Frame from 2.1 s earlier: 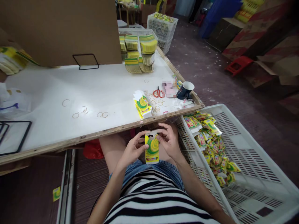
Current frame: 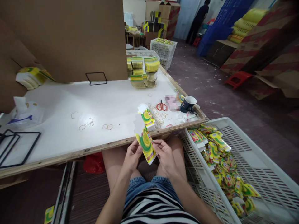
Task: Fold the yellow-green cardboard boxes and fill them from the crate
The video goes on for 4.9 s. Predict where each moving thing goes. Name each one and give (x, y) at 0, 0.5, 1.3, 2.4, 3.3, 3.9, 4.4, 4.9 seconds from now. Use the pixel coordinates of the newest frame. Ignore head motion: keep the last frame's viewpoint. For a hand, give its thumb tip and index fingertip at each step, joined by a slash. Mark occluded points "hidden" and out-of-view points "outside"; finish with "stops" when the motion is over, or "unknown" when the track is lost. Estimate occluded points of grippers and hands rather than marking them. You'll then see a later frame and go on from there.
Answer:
yellow-green cardboard box: (146, 143) (149, 149) (157, 162) (160, 160) hidden hidden hidden hidden
yellow-green cardboard box: (147, 116) (147, 116) (147, 116) (147, 116) (147, 118) (146, 116) (146, 149) (146, 150)
left hand: (142, 147)/(146, 137) (146, 146)/(147, 143) (155, 164)/(151, 151) (159, 159)/(156, 146) (145, 153)/(145, 146) (145, 153)/(144, 147) (141, 150)/(146, 140) (145, 151)/(147, 145)
right hand: (152, 145)/(153, 143) (152, 150)/(153, 152) (159, 151)/(157, 156) (160, 153)/(158, 144) (148, 123)/(154, 118) (150, 123)/(154, 119) (154, 153)/(156, 151) (152, 154)/(151, 153)

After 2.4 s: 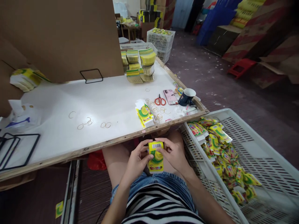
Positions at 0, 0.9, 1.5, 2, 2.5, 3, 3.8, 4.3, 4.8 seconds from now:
yellow-green cardboard box: (144, 112) (144, 114) (143, 113) (141, 146) (142, 147) (146, 152) (151, 158) (152, 161) (226, 126)
left hand: (156, 155)/(153, 142) (142, 150)/(142, 142) (142, 150)/(142, 143) (137, 147)/(143, 136) (141, 148)/(144, 141) (148, 154)/(144, 139) (152, 156)/(150, 145) (153, 156)/(149, 144) (145, 147)/(141, 136)
right hand: (157, 149)/(155, 140) (146, 119)/(151, 114) (148, 119)/(151, 114) (152, 149)/(153, 147) (149, 151)/(149, 149) (153, 149)/(153, 137) (157, 147)/(155, 140) (154, 151)/(152, 144) (172, 127)/(174, 124)

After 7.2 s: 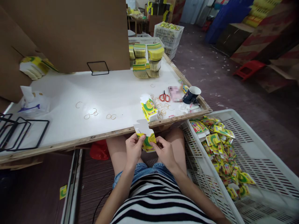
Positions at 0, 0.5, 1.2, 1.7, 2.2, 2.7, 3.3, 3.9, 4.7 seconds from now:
yellow-green cardboard box: (147, 139) (152, 140) (157, 150) (155, 146) (156, 148) (206, 115) hidden hidden hidden
yellow-green cardboard box: (149, 106) (149, 106) (149, 106) (149, 106) (149, 106) (149, 106) (147, 105) (144, 134) (149, 144)
left hand: (146, 135)/(145, 134) (150, 142)/(145, 128) (155, 153)/(153, 141) (154, 146)/(152, 135) (155, 147)/(152, 133) (148, 136)/(142, 124) (140, 134)/(137, 127) (142, 137)/(146, 130) (150, 144)/(147, 136)
right hand: (150, 143)/(152, 146) (157, 141)/(158, 129) (160, 141)/(160, 145) (162, 138)/(157, 136) (157, 139)/(155, 135) (182, 122)/(181, 120) (153, 112)/(155, 111) (149, 137)/(149, 134) (154, 139)/(151, 135)

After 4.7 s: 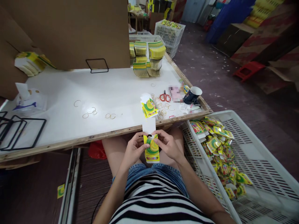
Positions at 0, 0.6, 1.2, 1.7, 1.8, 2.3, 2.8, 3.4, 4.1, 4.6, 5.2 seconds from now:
yellow-green cardboard box: (151, 146) (153, 150) (154, 151) (157, 148) (156, 148) (211, 120) hidden hidden hidden hidden hidden
yellow-green cardboard box: (149, 106) (149, 106) (149, 106) (149, 106) (149, 106) (149, 106) (146, 122) (148, 136) (155, 149) (154, 145) (155, 146)
left hand: (151, 145)/(148, 137) (152, 148)/(151, 137) (153, 146)/(152, 136) (157, 143)/(157, 133) (158, 143)/(158, 134) (151, 139)/(149, 131) (138, 133)/(138, 126) (144, 134)/(144, 130) (153, 150)/(150, 136) (154, 146)/(152, 133) (155, 146)/(153, 134)
right hand: (154, 140)/(152, 136) (163, 132)/(161, 130) (155, 141)/(154, 137) (161, 138)/(156, 133) (160, 139)/(157, 135) (155, 111)/(159, 109) (153, 119)/(153, 118) (152, 138)/(152, 141) (158, 138)/(156, 142) (157, 141)/(155, 134) (156, 141)/(155, 136)

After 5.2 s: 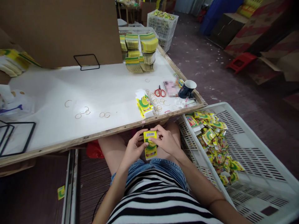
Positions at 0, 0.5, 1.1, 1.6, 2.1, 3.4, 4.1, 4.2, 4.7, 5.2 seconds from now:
yellow-green cardboard box: (150, 143) (152, 141) (153, 145) (227, 117) hidden hidden hidden hidden hidden hidden
yellow-green cardboard box: (144, 102) (144, 102) (144, 102) (144, 102) (142, 102) (142, 135) (148, 139) (148, 142) (151, 147) (150, 144)
left hand: (151, 143)/(148, 131) (152, 141)/(150, 129) (153, 142)/(151, 130) (145, 134)/(141, 123) (139, 136)/(137, 129) (139, 138)/(144, 129) (147, 143)/(142, 126) (148, 147)/(143, 131) (149, 147)/(147, 133) (150, 144)/(147, 131)
right hand: (152, 138)/(151, 133) (154, 138)/(154, 129) (157, 136)/(153, 129) (187, 120)/(184, 115) (146, 109)/(150, 105) (149, 139)/(149, 135) (152, 139)/(154, 126) (153, 140)/(152, 129) (158, 135)/(153, 130) (152, 138)/(151, 131)

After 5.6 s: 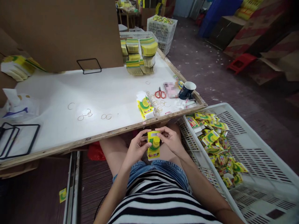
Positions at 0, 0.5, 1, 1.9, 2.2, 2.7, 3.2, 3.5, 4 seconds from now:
yellow-green cardboard box: (154, 145) (239, 117) hidden hidden hidden hidden hidden hidden hidden
yellow-green cardboard box: (145, 104) (145, 104) (143, 104) (143, 134) (146, 133) (150, 146) (149, 143) (149, 143) (154, 145)
left hand: (154, 144)/(151, 132) (148, 134)/(142, 123) (142, 136)/(138, 128) (141, 133)/(143, 130) (146, 136)/(136, 123) (150, 147)/(145, 131) (150, 141)/(147, 131) (151, 142)/(148, 131) (154, 142)/(151, 130)
right hand: (157, 135)/(155, 131) (177, 121)/(179, 118) (146, 111)/(151, 107) (149, 138)/(148, 139) (150, 137)/(152, 130) (154, 135)/(152, 138) (152, 139)/(151, 129) (151, 139)/(151, 129) (156, 134)/(153, 131)

